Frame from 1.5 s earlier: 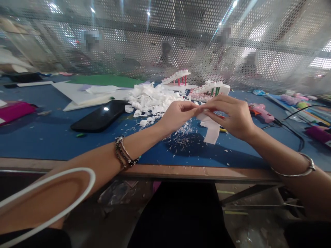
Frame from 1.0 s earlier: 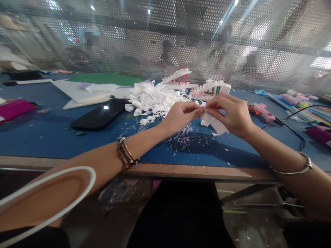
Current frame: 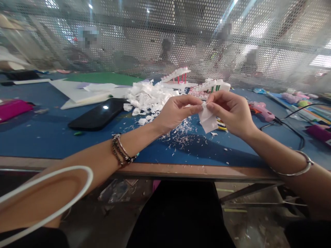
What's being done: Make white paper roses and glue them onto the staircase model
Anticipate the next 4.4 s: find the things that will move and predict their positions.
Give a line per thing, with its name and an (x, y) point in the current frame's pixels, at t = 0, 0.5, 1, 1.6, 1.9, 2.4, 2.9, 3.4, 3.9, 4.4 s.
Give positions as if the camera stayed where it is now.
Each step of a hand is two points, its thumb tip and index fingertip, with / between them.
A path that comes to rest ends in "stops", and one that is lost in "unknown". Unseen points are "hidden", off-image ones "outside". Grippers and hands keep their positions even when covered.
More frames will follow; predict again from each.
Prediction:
left hand: (205, 108)/(203, 108) (207, 106)/(202, 106) (208, 111)/(210, 107) (206, 104)/(203, 105) (206, 105)/(203, 108) (205, 108)/(202, 113) (205, 113)/(205, 114) (206, 108)/(207, 109) (206, 110)/(202, 110) (207, 111)/(209, 110)
right hand: (205, 105)/(207, 107) (206, 104)/(207, 105) (206, 107)/(208, 106) (207, 107)/(203, 104) (206, 108)/(199, 107) (207, 108)/(205, 110) (204, 110)/(209, 112) (206, 104)/(209, 107) (205, 105)/(208, 109) (203, 106)/(211, 107)

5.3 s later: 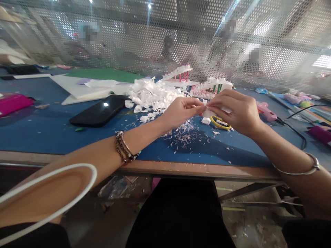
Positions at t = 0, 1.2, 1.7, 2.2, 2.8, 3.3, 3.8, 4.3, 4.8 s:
left hand: (209, 109)/(207, 113) (209, 104)/(207, 100) (210, 109)/(211, 107) (209, 104)/(203, 107) (210, 105)/(208, 106) (212, 108)/(212, 107) (211, 107)/(208, 107) (210, 108)/(211, 107) (213, 109)/(208, 111)
right hand: (211, 108)/(206, 110) (209, 103)/(211, 105) (207, 107)/(215, 106) (210, 108)/(205, 106) (211, 105)/(213, 108) (209, 106)/(215, 109) (211, 107)/(214, 110) (209, 107)/(212, 111) (208, 110)/(214, 107)

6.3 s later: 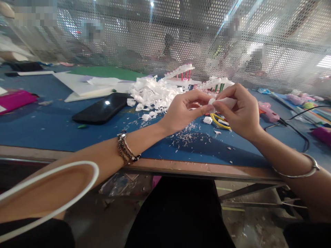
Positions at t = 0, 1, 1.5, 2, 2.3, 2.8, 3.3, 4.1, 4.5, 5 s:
white paper strip rolled into a rose: (214, 103) (211, 103) (211, 104) (209, 107) (210, 109) (211, 106) (210, 107) (208, 105) stops
left hand: (216, 109)/(214, 105) (214, 107)/(213, 105) (213, 104)/(210, 105) (214, 106)/(210, 110) (213, 110)/(210, 113) (215, 110)/(217, 108) (212, 106)/(211, 101) (214, 102)/(211, 106) (214, 105)/(211, 107) (214, 104)/(212, 106)
right hand: (213, 102)/(220, 103) (213, 104)/(215, 105) (212, 110)/(209, 100) (214, 110)/(209, 109) (213, 109)/(214, 110) (214, 104)/(217, 105) (209, 108)/(215, 108) (213, 109)/(208, 103) (215, 107)/(207, 106) (214, 109)/(206, 107)

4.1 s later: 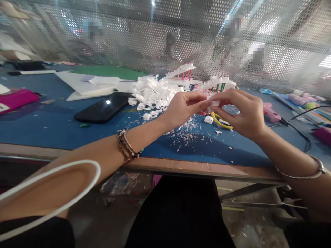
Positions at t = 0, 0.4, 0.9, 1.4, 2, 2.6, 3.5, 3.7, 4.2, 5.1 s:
white paper strip rolled into a rose: (210, 104) (210, 105) (210, 105) (211, 107) (212, 108) (213, 108) (212, 104) (212, 104) (210, 106) (201, 89)
pink hot glue gun: (269, 110) (269, 110) (269, 110) (269, 110) (269, 110) (269, 110) (269, 110) (269, 110) (269, 110) (260, 56)
left hand: (215, 101)/(212, 105) (216, 104)/(213, 107) (216, 104)/(214, 106) (214, 105)/(213, 109) (215, 106)/(214, 110) (217, 109)/(216, 111) (212, 106)/(211, 102) (211, 107)/(210, 103) (207, 109)/(209, 107) (197, 96)/(197, 97)
right hand: (215, 108)/(209, 102) (217, 106)/(209, 106) (215, 108)/(208, 106) (218, 110)/(208, 107) (220, 109)/(213, 109) (216, 107)/(218, 108) (213, 102)/(218, 106) (213, 104)/(215, 105) unknown

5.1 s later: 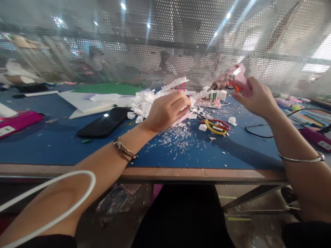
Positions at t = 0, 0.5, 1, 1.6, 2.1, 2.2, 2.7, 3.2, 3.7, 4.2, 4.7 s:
white paper strip rolled into a rose: (192, 102) (192, 102) (192, 102) (193, 102) (198, 111) (199, 112) (201, 116) (203, 119) (203, 120) (201, 119) (200, 118)
pink hot glue gun: (233, 76) (221, 85) (219, 86) (224, 89) (247, 112) stops
left hand: (189, 107)/(189, 108) (189, 109)/(190, 108) (189, 107)/(190, 109) (189, 108)/(189, 106) (194, 114)/(189, 104) (195, 116)/(190, 106) (200, 121)/(194, 111) (202, 123)/(197, 113) (203, 124)/(199, 115) (202, 123)/(199, 113) (199, 119)/(195, 107)
right hand: (232, 95)/(247, 91) (224, 101)/(227, 91) (225, 101)/(227, 93) (231, 100)/(239, 99) unknown

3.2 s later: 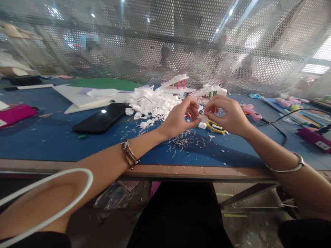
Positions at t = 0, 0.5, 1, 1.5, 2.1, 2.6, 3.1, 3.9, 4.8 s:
white paper strip rolled into a rose: (203, 117) (203, 117) (201, 117) (200, 116) (202, 113) (204, 112) (202, 109) (204, 108) (200, 111)
left hand: (202, 121)/(197, 110) (203, 122)/(199, 113) (201, 121)/(200, 110) (199, 117)/(195, 104) (203, 114)/(198, 105) (203, 114)/(197, 103) (201, 110)/(195, 101) (195, 108)/(196, 108) (200, 112)/(199, 114)
right hand: (207, 113)/(207, 115) (207, 115)/(207, 116) (205, 116)/(206, 118) (198, 122)/(201, 111) (202, 117)/(202, 115) (201, 117)/(200, 114) (204, 116)/(197, 106) (207, 105)/(205, 111) (204, 112)/(206, 113)

